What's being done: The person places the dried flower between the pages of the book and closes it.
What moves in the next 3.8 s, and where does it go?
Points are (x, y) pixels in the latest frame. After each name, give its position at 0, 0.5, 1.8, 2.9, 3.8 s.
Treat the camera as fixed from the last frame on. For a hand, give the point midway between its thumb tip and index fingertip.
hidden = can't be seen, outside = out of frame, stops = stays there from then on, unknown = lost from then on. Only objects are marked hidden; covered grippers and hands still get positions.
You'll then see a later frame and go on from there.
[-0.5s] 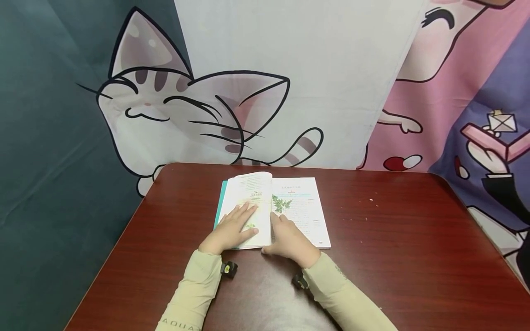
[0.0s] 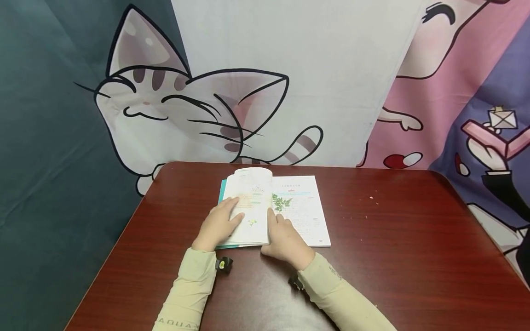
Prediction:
illustrated paperback book: (272, 210) (272, 208) (287, 208) (295, 209) (295, 210)
left hand: (238, 206) (217, 202) (274, 209) (290, 234) (288, 237)
right hand: (267, 230) (265, 229) (281, 190) (308, 207) (303, 210)

